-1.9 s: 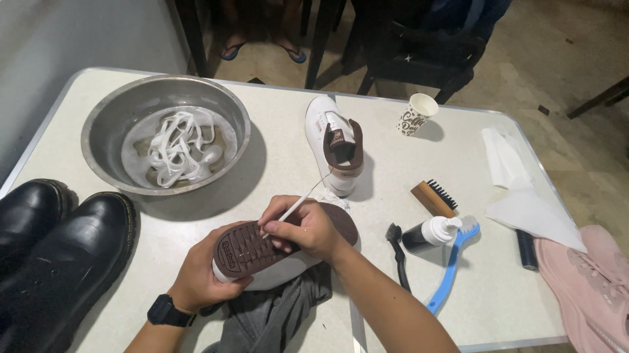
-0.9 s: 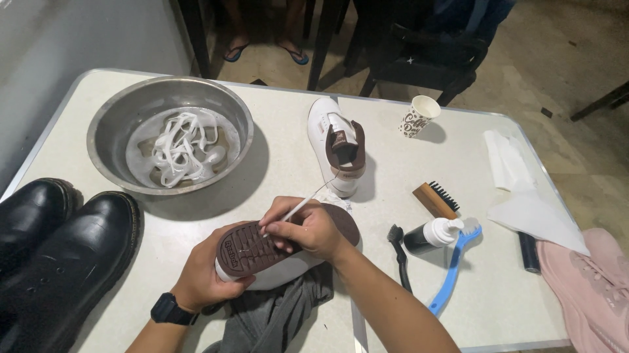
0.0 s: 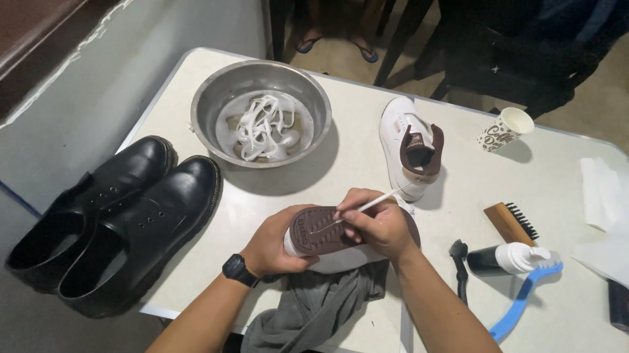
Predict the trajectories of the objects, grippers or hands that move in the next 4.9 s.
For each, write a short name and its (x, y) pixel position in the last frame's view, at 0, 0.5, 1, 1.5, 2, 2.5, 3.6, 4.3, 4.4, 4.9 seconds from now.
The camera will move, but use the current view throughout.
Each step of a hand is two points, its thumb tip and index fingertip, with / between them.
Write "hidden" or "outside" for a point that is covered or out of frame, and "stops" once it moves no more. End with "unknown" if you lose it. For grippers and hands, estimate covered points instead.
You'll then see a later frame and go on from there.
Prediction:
white-handled metal pick tool: (368, 205) (368, 207) (370, 204) (369, 204) (368, 206) (372, 199) (369, 207) (369, 214) (371, 214) (368, 249)
right hand: (343, 213)/(336, 209) (341, 217)/(334, 214) (343, 216)/(335, 212) (342, 214)/(335, 209) (344, 215)/(336, 210) (350, 209)/(343, 202) (343, 217)/(336, 214) (340, 224)/(335, 219) (340, 223)/(336, 218) (333, 245)/(324, 245)

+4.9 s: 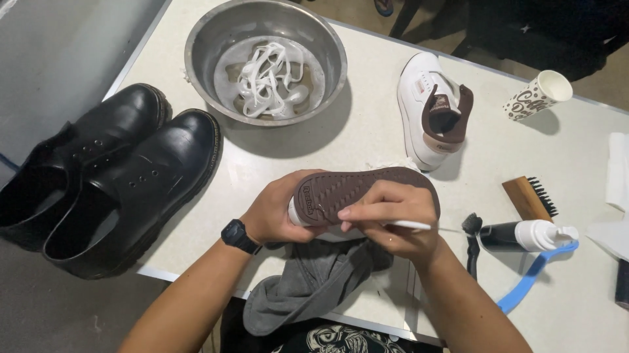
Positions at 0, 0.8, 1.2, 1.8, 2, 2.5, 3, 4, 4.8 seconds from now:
white-handled metal pick tool: (391, 223) (391, 207) (405, 207) (469, 299) (479, 303) (500, 262) (392, 199) (401, 206) (398, 209)
left hand: (329, 233)/(328, 173) (329, 233)/(328, 176) (327, 233)/(325, 176) (320, 226)/(321, 170) (318, 226)/(319, 174) (322, 226)/(328, 172) (322, 247)/(325, 184) (327, 247)/(330, 184) (329, 246)/(331, 183)
right hand: (350, 216)/(341, 216) (352, 203)/(347, 199) (371, 206)/(367, 201) (444, 282)/(442, 273) (453, 282)/(455, 277) (467, 255)/(460, 247) (355, 210)/(355, 205) (366, 210)/(368, 208) (362, 215)/(363, 215)

